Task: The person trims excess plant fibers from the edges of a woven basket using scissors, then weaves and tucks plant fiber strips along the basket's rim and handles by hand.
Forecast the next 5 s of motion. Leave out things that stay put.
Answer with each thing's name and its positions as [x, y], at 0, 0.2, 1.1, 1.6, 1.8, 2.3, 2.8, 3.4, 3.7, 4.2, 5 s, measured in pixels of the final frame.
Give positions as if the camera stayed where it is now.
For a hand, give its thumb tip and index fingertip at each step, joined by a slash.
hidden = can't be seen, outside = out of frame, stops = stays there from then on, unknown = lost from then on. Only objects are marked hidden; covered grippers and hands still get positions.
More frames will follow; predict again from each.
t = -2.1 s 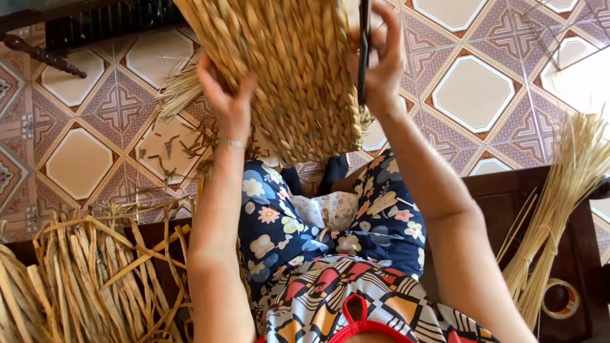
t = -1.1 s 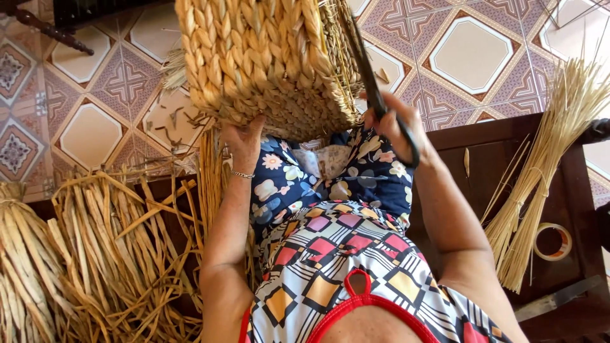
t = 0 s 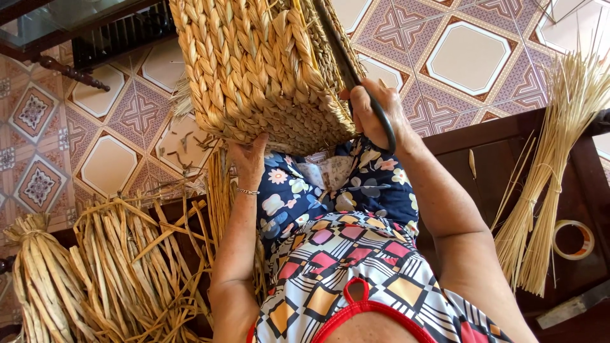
woven rectangular basket: [267, 71] [270, 75] [282, 76] [252, 82] [245, 88] [282, 76] [299, 61] stops
black scissors: [356, 84] [389, 88] [476, 167] [497, 132] stops
left hand: [265, 136]/[240, 121] [265, 140]/[224, 131] [271, 59]/[242, 7] [171, 87]/[116, 47] [159, 91]/[122, 58] [184, 122]/[164, 103] [192, 82]/[181, 74] [177, 85]/[183, 83] [185, 83]/[173, 79] [383, 49]/[397, 32] [370, 58]/[383, 42]
right hand: [356, 87]/[348, 97] [391, 83]/[374, 88] [461, 184]/[484, 171] [368, 96]/[381, 92] [359, 92]/[350, 94] [401, 71]/[423, 39] [413, 40]/outside [433, 47]/[447, 31] [427, 47]/[432, 34] [420, 52]/[415, 43] [409, 55]/[399, 44]

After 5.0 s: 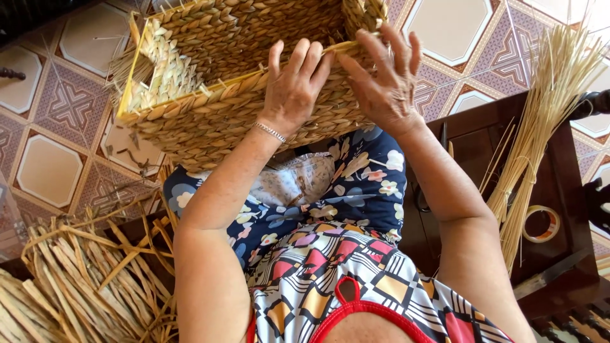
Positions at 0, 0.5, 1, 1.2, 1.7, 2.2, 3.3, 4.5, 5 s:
woven rectangular basket: [248, 78] [254, 79] [258, 76] [257, 77] [261, 77] [260, 77] [268, 77] [264, 91] [262, 90]
left hand: [317, 70]/[328, 55] [294, 67]/[288, 53] [300, 66]/[301, 61] [302, 82]/[305, 65] [305, 86]/[305, 57] [304, 95]/[299, 64] [295, 63]/[292, 59] [226, 102]/[230, 89] [229, 104]/[225, 97]
right hand: [355, 67]/[343, 58] [349, 72]/[337, 65] [345, 70]/[333, 50] [337, 78]/[322, 59] [336, 72]/[320, 58] [337, 74]/[319, 57] [341, 87]/[322, 63] [267, 100]/[239, 93] [264, 98]/[239, 96]

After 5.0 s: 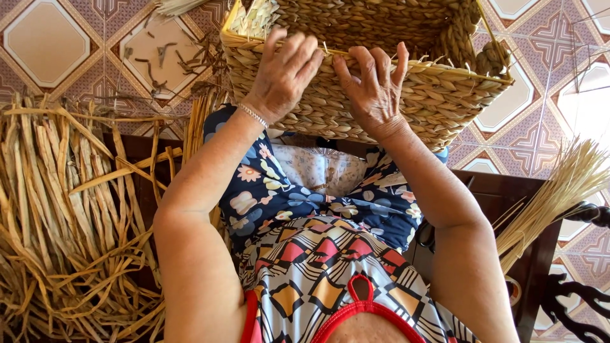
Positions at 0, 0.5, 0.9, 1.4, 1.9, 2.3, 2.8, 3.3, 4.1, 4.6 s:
woven rectangular basket: [362, 65] [362, 61] [368, 61] [371, 63] [379, 61] [375, 65] [376, 49] [372, 56] [407, 69] [398, 108]
left hand: [319, 61]/[322, 52] [300, 64]/[316, 44] [270, 44]/[265, 30] [266, 48]/[275, 29] [285, 64]/[290, 44] [293, 81]/[284, 55] [450, 63]/[454, 20] [413, 28]/[396, 41] [422, 49]/[382, 73] [290, 25]/[292, 46]
right hand: [357, 74]/[340, 59] [354, 71]/[342, 57] [339, 64]/[322, 48] [330, 65]/[305, 42] [328, 70]/[308, 46] [345, 75]/[330, 62] [469, 113]/[515, 98] [456, 111]/[496, 94] [453, 154]/[500, 136] [321, 216]/[345, 186]

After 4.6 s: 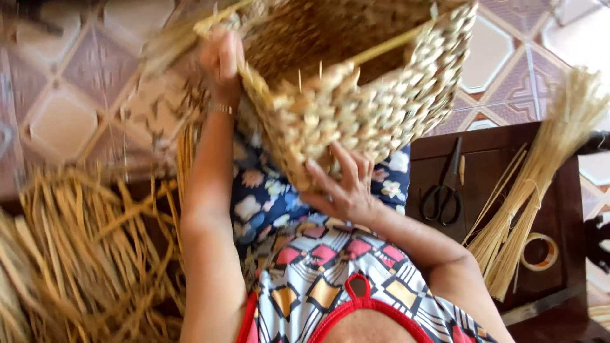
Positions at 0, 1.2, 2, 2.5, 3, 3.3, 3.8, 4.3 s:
woven rectangular basket: [343, 81] [319, 86] [317, 88] [320, 88] [326, 89] [329, 90] [320, 86] [326, 82]
left hand: [227, 36]/[238, 55] [258, 114]/[254, 98] [254, 113]/[249, 109] [276, 105]/[266, 100] [274, 107]/[266, 98] [270, 104]/[267, 94] [258, 114]/[258, 108] [259, 110]/[259, 90]
right hand: [300, 201]/[309, 164] [289, 109]/[269, 102] [285, 115]/[274, 101] [286, 117]/[279, 113] [290, 114]/[283, 105] [285, 114]/[281, 98] stops

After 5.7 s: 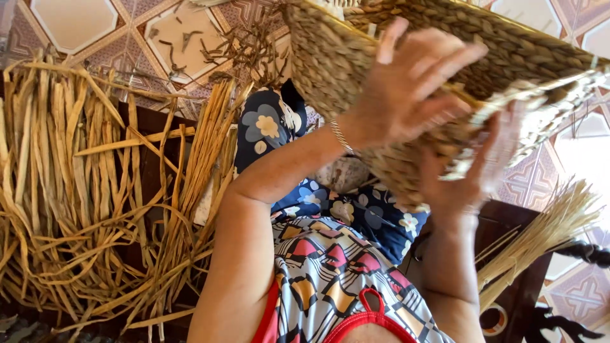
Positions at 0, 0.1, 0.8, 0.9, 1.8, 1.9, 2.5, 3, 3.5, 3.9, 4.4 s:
woven rectangular basket: [438, 91] [450, 97] [464, 92] [456, 80] [410, 64] [412, 74] [422, 98] [396, 109] [403, 110] [409, 108] [397, 101]
long dried fiber strip: hidden hidden hidden hidden hidden hidden hidden [286, 112] [273, 136] [288, 97] [243, 113]
left hand: [456, 98]/[467, 52] [373, 25]/outside [323, 17]/outside [327, 33]/outside [430, 161]/[440, 120] [412, 150]/[420, 124] [309, 67]/[295, 49] [320, 151]/[304, 132] [447, 138]/[452, 125] [486, 127]/[490, 126] [468, 126]/[478, 117]
right hand: [425, 144]/[500, 114] [471, 145]/[553, 120] [609, 155]/outside [605, 142]/outside [442, 164]/[507, 121] [437, 158]/[517, 124] [497, 180]/[555, 132] [481, 142]/[502, 117] [479, 143]/[526, 131] [464, 142]/[486, 133] [464, 141]/[493, 135]

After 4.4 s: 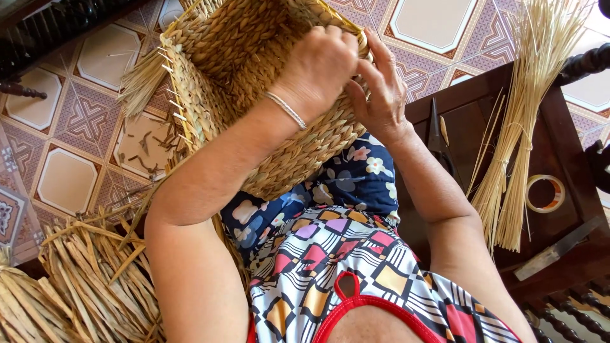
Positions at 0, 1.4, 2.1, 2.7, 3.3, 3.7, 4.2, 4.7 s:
woven rectangular basket: [267, 91] [264, 101] [268, 109] [288, 102] [285, 96] [299, 87] [291, 96] [295, 90]
long dried fiber strip: [152, 195] hidden hidden [245, 121] [179, 102] [254, 66] hidden hidden
left hand: [343, 59]/[342, 46] [315, 39]/[313, 46] [290, 105]/[288, 101] [252, 126]/[252, 112] [265, 94]/[259, 93] [256, 74]/[243, 63] unknown
right hand: [346, 74]/[354, 53] [339, 80]/[340, 51] [312, 119]/[298, 111] [333, 109]/[314, 100] [301, 117]/[297, 96] [305, 86]/[310, 90] [328, 99]/[330, 82] [329, 102]/[331, 77]

